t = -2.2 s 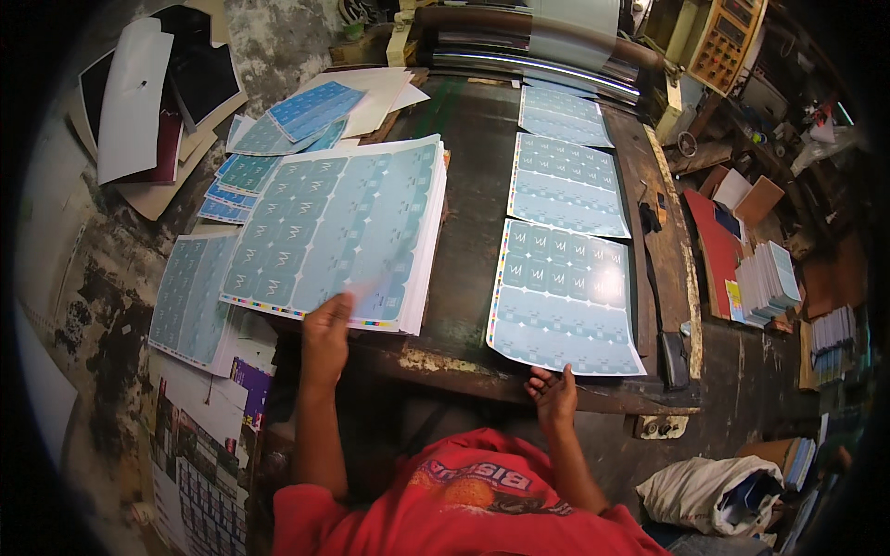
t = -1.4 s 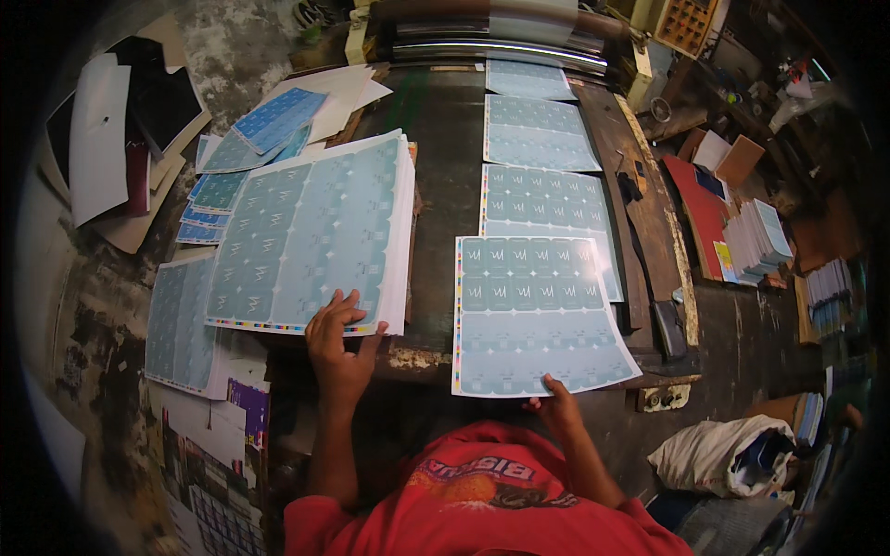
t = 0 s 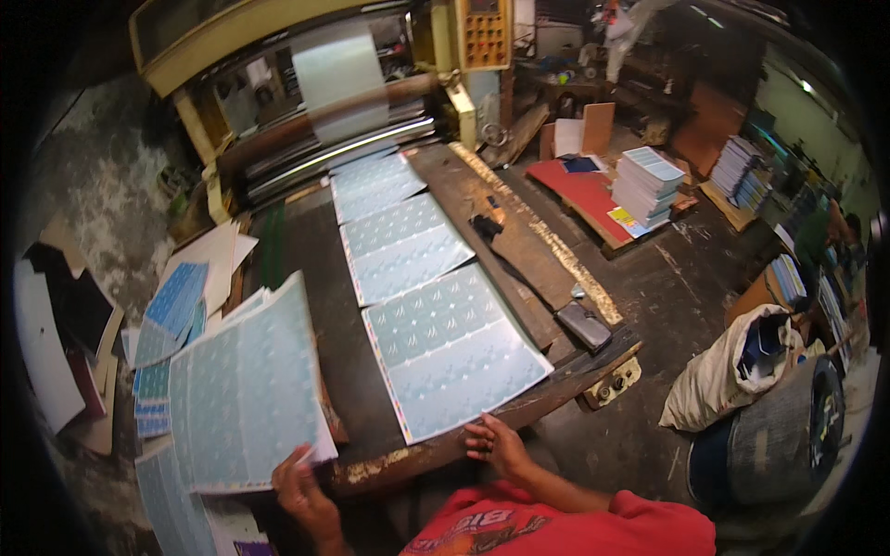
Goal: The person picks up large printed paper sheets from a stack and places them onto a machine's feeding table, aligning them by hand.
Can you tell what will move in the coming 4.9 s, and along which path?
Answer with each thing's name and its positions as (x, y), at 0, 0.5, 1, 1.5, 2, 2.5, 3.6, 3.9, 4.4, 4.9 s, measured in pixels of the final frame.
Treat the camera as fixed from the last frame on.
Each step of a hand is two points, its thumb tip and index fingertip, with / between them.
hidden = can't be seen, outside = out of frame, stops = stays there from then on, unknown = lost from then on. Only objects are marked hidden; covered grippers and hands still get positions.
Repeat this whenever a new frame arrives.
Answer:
teal printed sheet: (448, 347) (448, 347) (405, 299) (382, 210) stops
teal printed sheet: (248, 392) (417, 408) (465, 428) (479, 405) (449, 363) (430, 339) (355, 192) stops
teal printed sheet: hidden hidden hidden hidden hidden (451, 420) (457, 396) (447, 379) (450, 356) (443, 319)
teal printed sheet: hidden hidden hidden hidden hidden hidden hidden (521, 436) (497, 433) (488, 424)
left hand: (305, 465)/(311, 455) (423, 502)/(429, 493) (373, 322)/(370, 332) (467, 399)/(455, 365) (456, 438)/(464, 426) (453, 406)/(466, 389) (485, 501)/(497, 466) (471, 460)/(483, 442) (457, 434)/(474, 409) (437, 390)/(456, 369)
right hand: (489, 419)/(478, 415) (495, 435)/(482, 429) (520, 476)/(519, 461) (513, 463)/(511, 452) (483, 434)/(476, 419) (492, 444)/(495, 437) (507, 472)/(500, 464) (503, 456)/(497, 448) (498, 463)/(498, 451) (499, 472)/(498, 458)

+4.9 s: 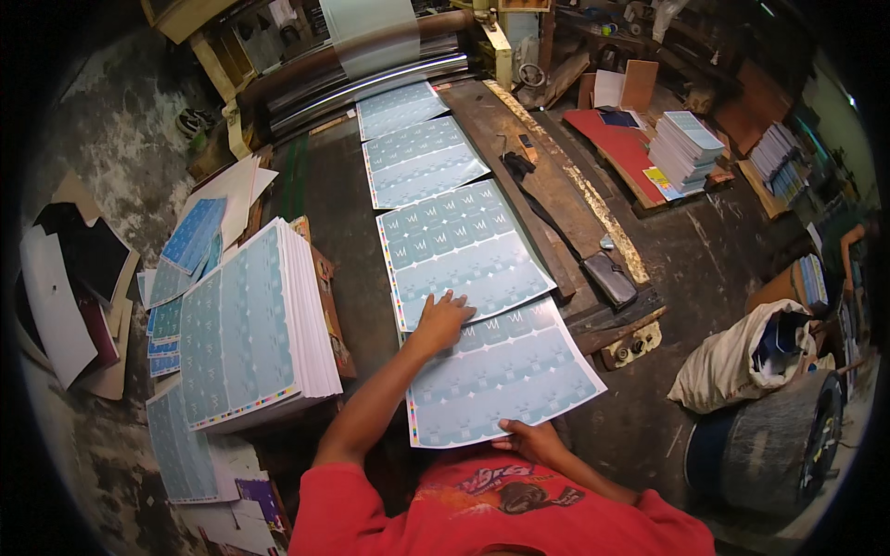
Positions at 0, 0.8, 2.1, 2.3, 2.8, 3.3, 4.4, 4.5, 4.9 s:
teal printed sheet: (459, 253) (349, 108) stops
teal printed sheet: (498, 373) (492, 345) (403, 109) stops
teal printed sheet: hidden hidden (488, 322) (487, 325) (498, 352) (498, 334) (418, 146) stops
teal printed sheet: (236, 331) (236, 331) (236, 331) (236, 331) (236, 331) (236, 331) (245, 321) (295, 302) (443, 321)
left hand: (449, 330)/(472, 309) (488, 440)/(505, 410) (494, 405)/(498, 388) (484, 416)/(486, 391) (328, 397)/(275, 342) (282, 377)/(284, 361) (303, 390)/(303, 374) (340, 408)/(344, 389) (370, 426)/(325, 358)
right hand: (504, 423)/(505, 408) (512, 427)/(505, 413) (509, 388)/(488, 396) (504, 386)/(489, 396) (515, 416)/(504, 425) (515, 390)/(496, 405) (475, 316)/(466, 323) (470, 323)/(452, 324) (485, 369)/(475, 376)

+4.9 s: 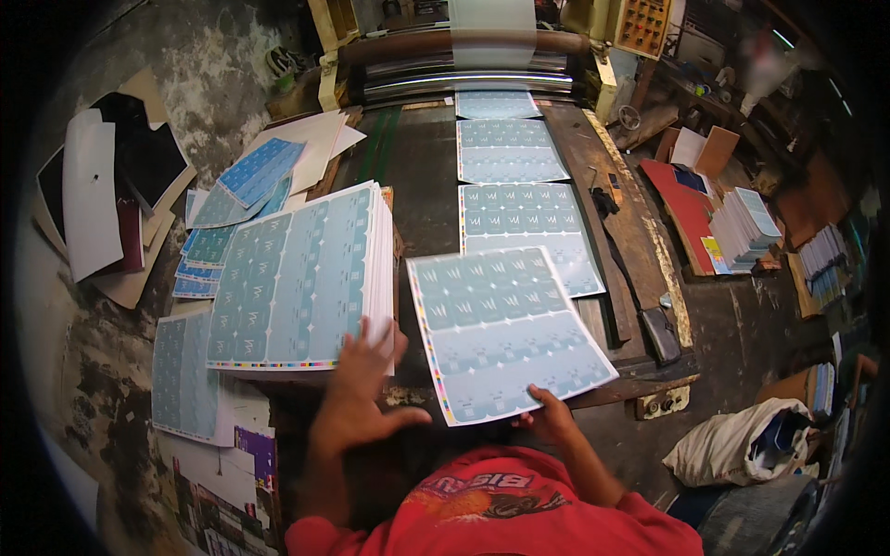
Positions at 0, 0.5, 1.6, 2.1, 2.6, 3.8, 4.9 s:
teal printed sheet: (503, 331) (537, 353) (560, 227) stops
teal printed sheet: (289, 281) (289, 281) (462, 282) (531, 320) (522, 334) (530, 282) (464, 127)
teal printed sheet: hidden hidden (284, 278) (284, 278) (284, 278) (288, 279) (532, 364)
left hand: (424, 418)/(398, 340) (369, 370)/(352, 326) (446, 416)/(444, 406) (339, 379)/(320, 351) (295, 346)/(287, 328) (321, 342)/(326, 335) (357, 367)/(345, 336)
right hand: (532, 388)/(519, 392) (550, 418)/(530, 424) (536, 364)/(517, 356) (521, 389)/(505, 399) (498, 406)/(477, 418) (549, 341)/(521, 349) (541, 428)/(527, 434)

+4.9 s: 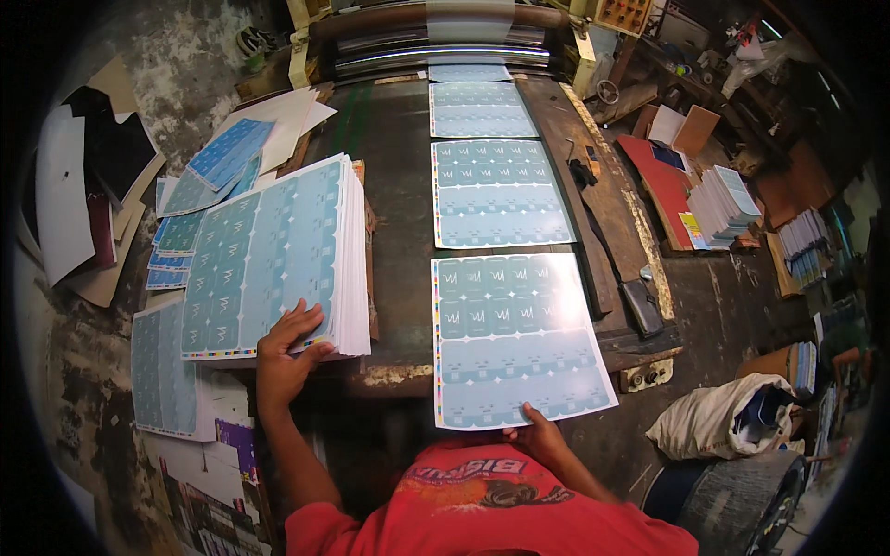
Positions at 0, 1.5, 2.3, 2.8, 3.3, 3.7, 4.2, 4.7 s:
teal printed sheet: (515, 338) (490, 83) stops
teal printed sheet: (261, 264) (483, 310) (512, 313) (492, 278) (492, 278) (492, 278) (497, 193) (505, 149)
teal printed sheet: hidden (260, 264) (260, 264) (243, 262) (242, 269) (244, 277) (258, 275) (444, 257)
stack of printed sheets: (273, 267) (273, 267) (273, 267) (275, 277) (267, 280) (267, 279) (270, 277) (317, 256)
left hand: (333, 346)/(320, 314) (371, 373)/(346, 328) (337, 342)/(309, 308) (270, 323)/(289, 321) (290, 318)/(302, 334) (334, 321)/(325, 326) (268, 333)/(284, 324) (410, 391)/(393, 354)
right hand: (525, 404)/(511, 410) (517, 366)/(503, 370) (548, 379)/(522, 391) (515, 338)/(495, 333) (258, 170)/(259, 170) (356, 174)/(370, 154) (541, 238)/(551, 223) (494, 310)/(478, 315)

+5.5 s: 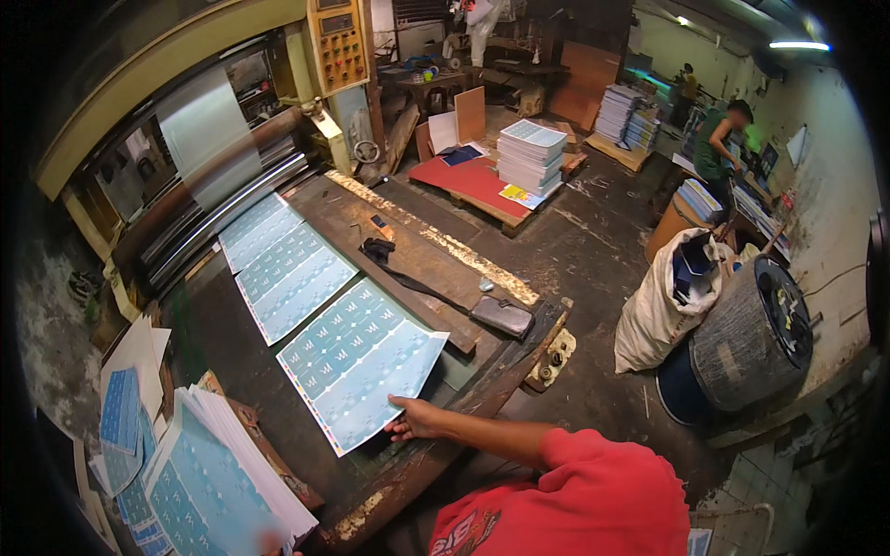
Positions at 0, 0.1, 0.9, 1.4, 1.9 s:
teal printed sheet: (362, 364) (357, 360) (296, 337) stops
teal printed sheet: (209, 486) (206, 484) (260, 459) (391, 416) (360, 379)
left hand: (294, 555)/(272, 535) outside/(268, 536) outside/(329, 554) unknown
right hand: (389, 396)/(385, 415) (385, 391)/(380, 415) (370, 451)/(353, 462) (437, 456)/(433, 467) (409, 409)/(403, 428)

